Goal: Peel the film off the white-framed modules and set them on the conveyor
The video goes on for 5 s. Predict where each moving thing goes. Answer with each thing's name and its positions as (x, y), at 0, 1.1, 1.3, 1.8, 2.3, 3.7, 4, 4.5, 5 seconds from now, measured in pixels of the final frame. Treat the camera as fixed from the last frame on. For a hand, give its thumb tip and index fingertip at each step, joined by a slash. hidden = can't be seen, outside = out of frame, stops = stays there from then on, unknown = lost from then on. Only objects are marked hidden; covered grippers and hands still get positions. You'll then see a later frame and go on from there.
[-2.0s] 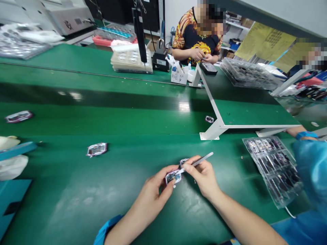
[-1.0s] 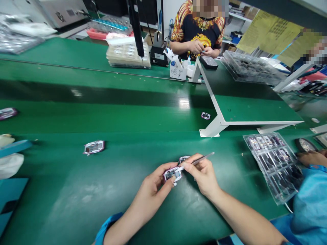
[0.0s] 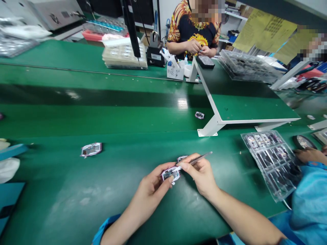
metal tweezers: (196, 160) (196, 163) (195, 165) (194, 165) (193, 163) (193, 164) (194, 164) (196, 166) (192, 167)
white-framed module: (171, 174) (170, 175) (168, 176) (171, 175) (171, 177) (172, 177) (171, 178) (132, 165) (82, 165)
left hand: (174, 177)/(175, 167) (173, 173)/(175, 166) (172, 172)/(174, 167) (167, 169)/(174, 166) (171, 172)/(176, 168) (173, 177)/(175, 172) (173, 175)/(176, 171) (139, 168)/(140, 157) (99, 155)/(96, 152)

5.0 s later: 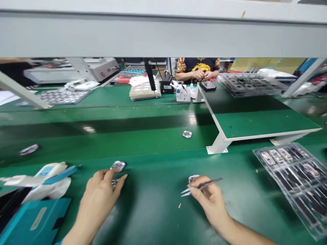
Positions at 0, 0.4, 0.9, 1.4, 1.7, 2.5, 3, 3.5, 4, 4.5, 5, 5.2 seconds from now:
metal tweezers: (201, 186) (201, 186) (204, 184) (202, 184) (203, 186) (202, 181) (203, 182) (202, 182) (202, 180) stops
white-framed module: (187, 134) (187, 134) (184, 146) (184, 199) (183, 200) (181, 194) stops
left hand: (126, 174)/(123, 171) (185, 139)/(182, 132) (189, 150)/(183, 144) (190, 207)/(189, 195) (189, 208)/(189, 195) (182, 189)/(187, 186) (183, 189)/(187, 188) (187, 192)/(187, 188) (186, 196)/(188, 189) stops

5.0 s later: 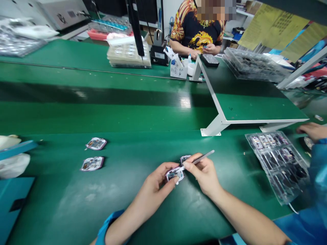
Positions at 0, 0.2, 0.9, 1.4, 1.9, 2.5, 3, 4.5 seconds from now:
left hand: (178, 178)/(180, 169) (178, 177)/(180, 169) (178, 179)/(180, 169) (180, 178)/(179, 171) (176, 171)/(175, 165) (178, 170)/(178, 167) (175, 170)/(179, 167) (176, 178)/(181, 169)

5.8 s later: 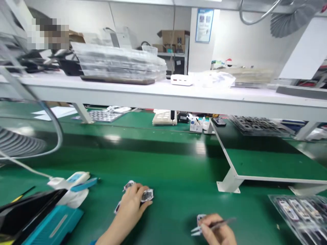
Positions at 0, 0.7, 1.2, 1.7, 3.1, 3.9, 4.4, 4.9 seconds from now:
metal tweezers: hidden hidden (218, 225) (219, 218) (218, 221) (217, 222) (216, 226) (214, 217)
white-framed module: (147, 195) (140, 191) stops
white-framed module: (201, 219) (195, 216) (191, 213) (190, 219) (196, 233) (195, 233) (194, 233) (193, 230)
left hand: (147, 198)/(150, 191) (212, 221)/(219, 216) (189, 231)/(195, 204) (195, 227)/(191, 217) (202, 236)/(201, 229) (201, 236)/(200, 228) (197, 233)/(199, 226) (192, 224)/(196, 224)

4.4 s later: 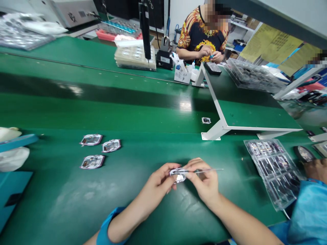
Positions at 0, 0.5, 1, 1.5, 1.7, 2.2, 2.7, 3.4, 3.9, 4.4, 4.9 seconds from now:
metal tweezers: (200, 171) (197, 163) (200, 165) (200, 164) (199, 163) (199, 163) (200, 162) (199, 166) (197, 167) (198, 164) (198, 164)
left hand: (180, 175)/(182, 169) (175, 170)/(179, 168) (178, 170)/(180, 169) (181, 172)/(180, 168) (181, 174)/(180, 168) (181, 175)/(181, 169) (181, 177)/(181, 169) (180, 169)/(179, 168) (177, 167)/(180, 169) (178, 172)/(181, 169) (179, 175)/(182, 170)
right hand: (185, 173)/(186, 172) (186, 164)/(187, 166) (187, 168)/(188, 168) (188, 166)/(189, 165) (187, 165)/(188, 164) (187, 165)/(189, 165) (188, 164)/(190, 164) (185, 168)/(187, 168) (183, 170)/(185, 169) (185, 166)/(187, 166) (186, 167)/(188, 167)

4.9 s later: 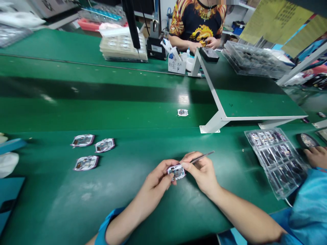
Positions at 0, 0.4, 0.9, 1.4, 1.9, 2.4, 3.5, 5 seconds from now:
metal tweezers: (196, 159) (196, 159) (197, 160) (199, 161) (198, 161) (186, 164) (195, 163) (194, 157)
white-framed module: (176, 172) (175, 172) (175, 172) (166, 171) (117, 152) (109, 155) stops
white-framed module: (182, 112) (182, 112) (182, 112) (182, 112) (182, 112) (182, 112) (181, 178) (173, 173)
left hand: (177, 172)/(179, 166) (176, 172)/(180, 166) (175, 171)/(180, 166) (174, 165)/(175, 163) (118, 149)/(123, 144) (164, 121)/(160, 114) (181, 183)/(180, 170) (174, 169)/(177, 163)
right hand: (182, 163)/(185, 163) (182, 164)/(185, 164) (182, 165)/(184, 165) (188, 163)/(189, 162) (186, 162)/(187, 162) (175, 169)/(175, 169) (182, 165)/(183, 165) (184, 158)/(185, 158)

